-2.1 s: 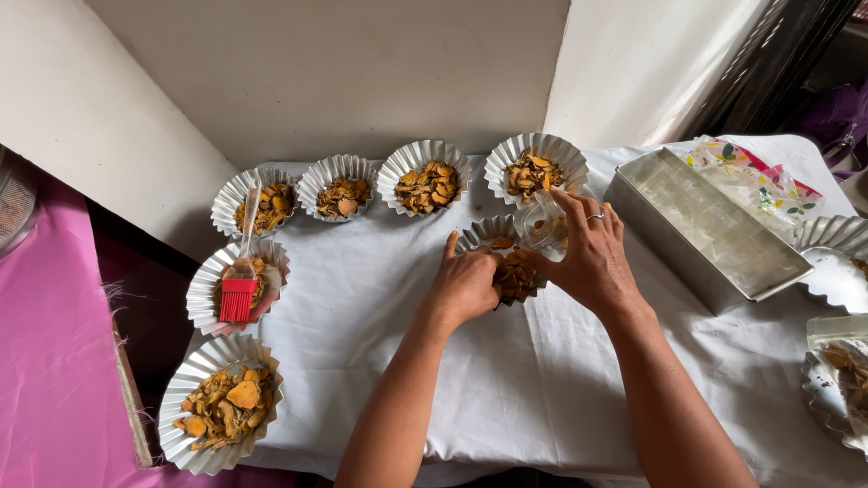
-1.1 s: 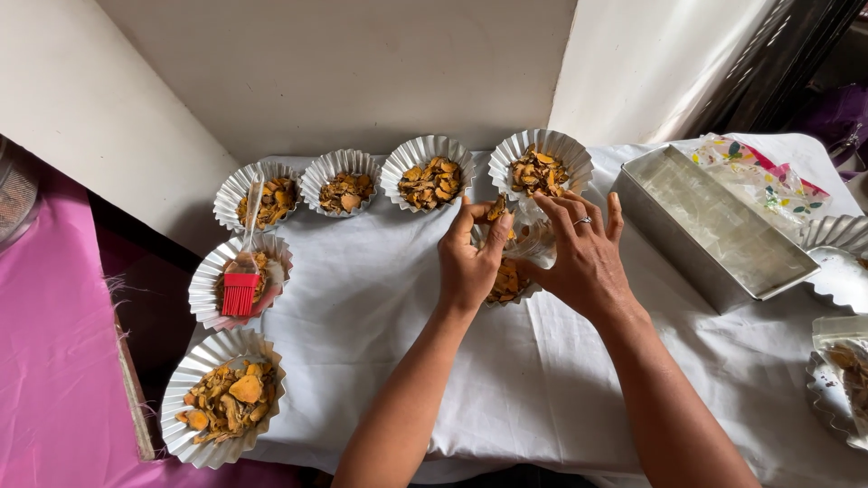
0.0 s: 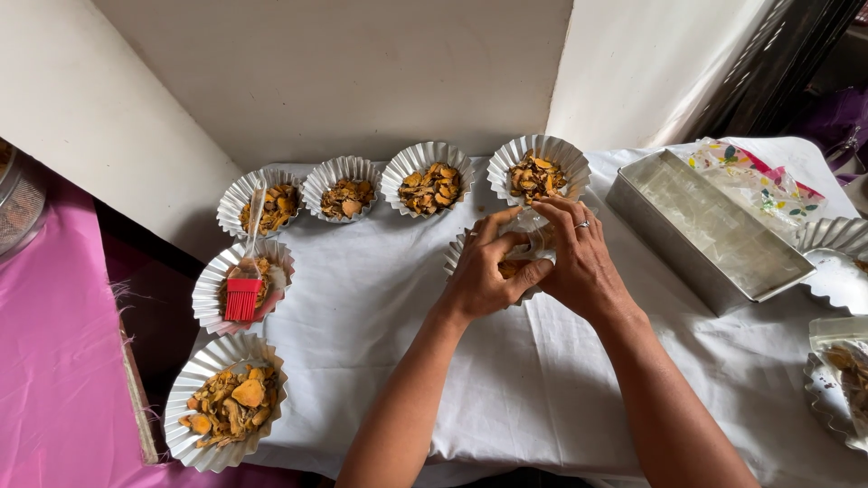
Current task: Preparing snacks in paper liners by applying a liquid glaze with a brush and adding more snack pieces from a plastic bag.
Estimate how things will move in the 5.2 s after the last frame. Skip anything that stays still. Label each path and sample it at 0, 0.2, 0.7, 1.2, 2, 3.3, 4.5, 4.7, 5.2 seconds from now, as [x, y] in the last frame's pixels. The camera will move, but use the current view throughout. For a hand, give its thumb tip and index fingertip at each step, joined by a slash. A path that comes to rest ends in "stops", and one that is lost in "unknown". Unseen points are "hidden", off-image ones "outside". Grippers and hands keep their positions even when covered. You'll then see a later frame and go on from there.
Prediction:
clear plastic pouch: [532, 236] [532, 235] [522, 203] [533, 204] [530, 202] [569, 204] [541, 219] [532, 226] [523, 238]
bunch of dried orange snack slices: [521, 244] [523, 236] [528, 212] [536, 209] [535, 214] [582, 215] [556, 227] [545, 232] [535, 243]
left hand: [551, 266]/[536, 246] [544, 252]/[533, 245] [509, 227]/[505, 231] [512, 232]/[507, 213] [512, 240]/[507, 203] [506, 244]/[500, 241] [501, 218]/[491, 216] [488, 210]/[487, 211] [493, 208]/[482, 204]
right hand: [532, 266]/[537, 206] [531, 267]/[533, 203] [565, 206]/[571, 202] [588, 200]/[589, 211] [581, 205]/[581, 216] [553, 239]/[588, 180] [540, 252]/[556, 189] [533, 259]/[546, 197] [509, 271]/[532, 208]

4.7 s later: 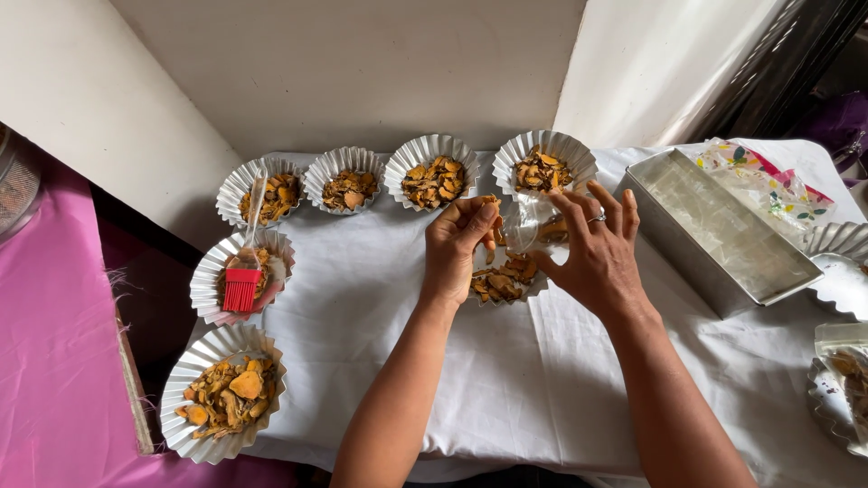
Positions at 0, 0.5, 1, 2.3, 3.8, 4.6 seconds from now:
left hand: [495, 206]/[494, 207] [501, 204]/[489, 200] [507, 213]/[505, 211] [497, 217]/[515, 210] [503, 218]/[502, 200] [542, 250]/[531, 236]
right hand: [538, 257]/[554, 194] [514, 268]/[539, 205] [517, 260]/[548, 199] [541, 248]/[570, 192] [524, 260]/[551, 203] [526, 260]/[552, 201]

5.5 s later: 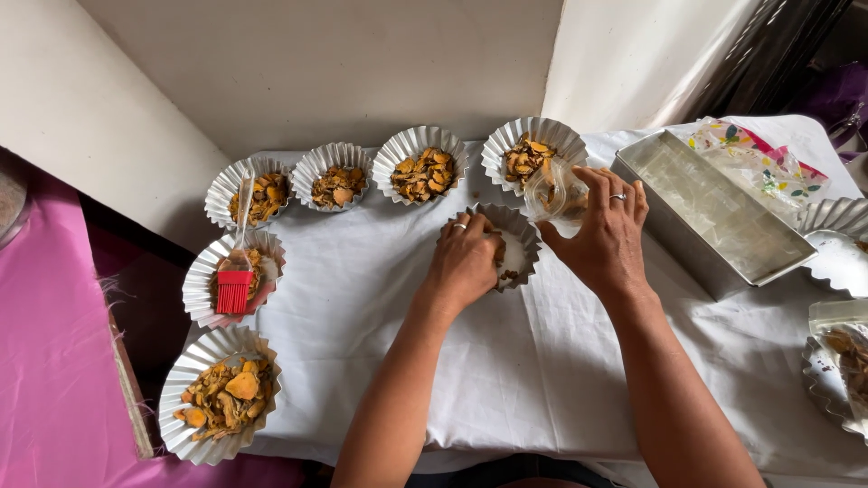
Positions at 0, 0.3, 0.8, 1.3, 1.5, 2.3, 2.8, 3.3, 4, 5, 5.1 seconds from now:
clear plastic pouch: [557, 198] [550, 198] [547, 199] [530, 215] [523, 220] [526, 218] [528, 217] [529, 217] [547, 202] [531, 208] [529, 213]
bunch of dried orange snack slices: [570, 203] [563, 205] [562, 206] [546, 215] [535, 223] [535, 225] [536, 217] [539, 217] [559, 209] [545, 211] [540, 214]
left hand: [484, 255]/[492, 257] [476, 282]/[493, 249] [496, 268]/[505, 251] [495, 211]/[490, 189] [494, 201]/[486, 177] [502, 202]/[501, 199] [522, 226]/[517, 214] [531, 237]/[526, 217] [508, 271]/[505, 256] [496, 204]/[490, 209] [508, 209]/[498, 211]
right hand: [543, 232]/[577, 172] [535, 235]/[569, 178] [537, 237]/[566, 178] [533, 245]/[547, 186] [515, 252]/[535, 194] [506, 248]/[542, 192] [511, 248]/[540, 190] [516, 247]/[539, 190] [533, 236]/[565, 177] [526, 243]/[552, 185] [519, 247]/[545, 190]

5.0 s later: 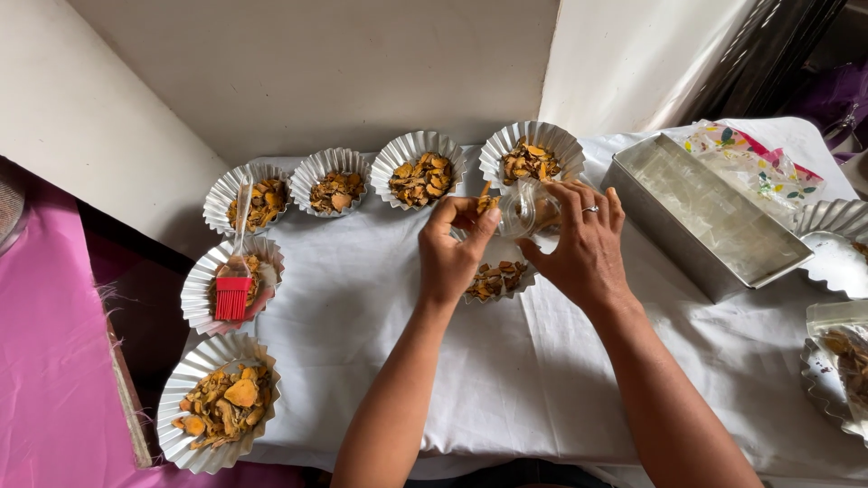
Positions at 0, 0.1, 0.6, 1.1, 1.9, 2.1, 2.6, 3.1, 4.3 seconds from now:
clear plastic pouch: [530, 211] [528, 217] [529, 217] [534, 216] [553, 199] [555, 199] [562, 195] [562, 196] [546, 204]
bunch of dried orange snack slices: [544, 214] [539, 218] [542, 220] [547, 216] [562, 205] [565, 204] [573, 202] [572, 202] [558, 208]
left hand: [495, 208]/[489, 213] [507, 214]/[497, 215] [525, 231]/[519, 217] [526, 240]/[523, 222] [504, 265]/[507, 258] [497, 305]/[505, 289] [537, 250]/[530, 233] [470, 259]/[461, 258] [502, 270]/[504, 262]
right hand: [525, 247]/[550, 189] [518, 251]/[543, 194] [521, 247]/[547, 192] [521, 245]/[553, 188] [538, 235]/[574, 178] [542, 233]/[576, 176] [545, 228]/[583, 171] [546, 230]/[585, 173] [535, 236]/[567, 178]

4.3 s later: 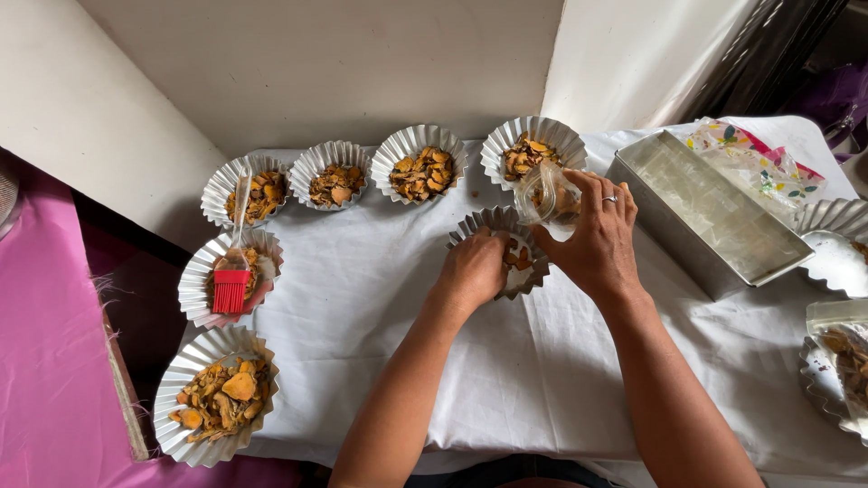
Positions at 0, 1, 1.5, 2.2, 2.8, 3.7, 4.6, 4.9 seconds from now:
clear plastic pouch: [547, 199] [530, 218] [531, 215] [534, 215] [535, 211] [535, 214] [548, 203] [547, 203]
bunch of dried orange snack slices: [559, 203] [539, 221] [541, 218] [542, 216] [542, 214] [544, 217] [557, 207] [556, 207]
left hand: [501, 265]/[503, 257] [503, 208]/[506, 192] [488, 208]/[501, 185] [537, 244]/[525, 199] [530, 248]/[507, 231] [546, 256]/[532, 209] [505, 263]/[503, 259] [497, 241]/[502, 239]
right hand: [535, 231]/[567, 173] [517, 247]/[543, 190] [517, 244]/[549, 187] [528, 248]/[548, 188] [529, 245]/[553, 184] [531, 252]/[546, 186] [532, 235]/[568, 176] [534, 236]/[565, 179]

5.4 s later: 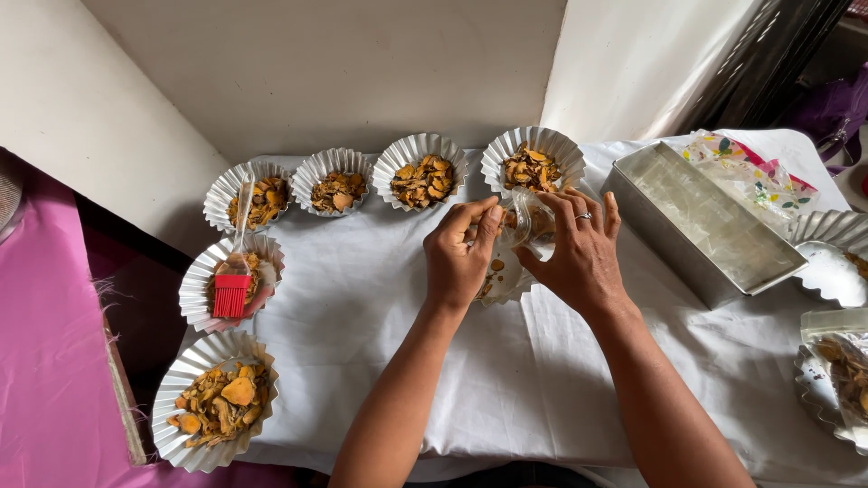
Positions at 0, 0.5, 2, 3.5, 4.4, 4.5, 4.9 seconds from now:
clear plastic pouch: [530, 222] [535, 218] [542, 212] stops
left hand: [496, 209]/[497, 201] [493, 225]/[511, 189] [483, 248]/[473, 237] [461, 261]/[464, 265] [485, 274]/[501, 268] [488, 261]/[505, 238] [511, 262]/[513, 251]
right hand: [518, 252]/[544, 196] [523, 248]/[552, 194] [529, 247]/[561, 188] [528, 248]/[558, 189] [528, 247]/[560, 189] stops

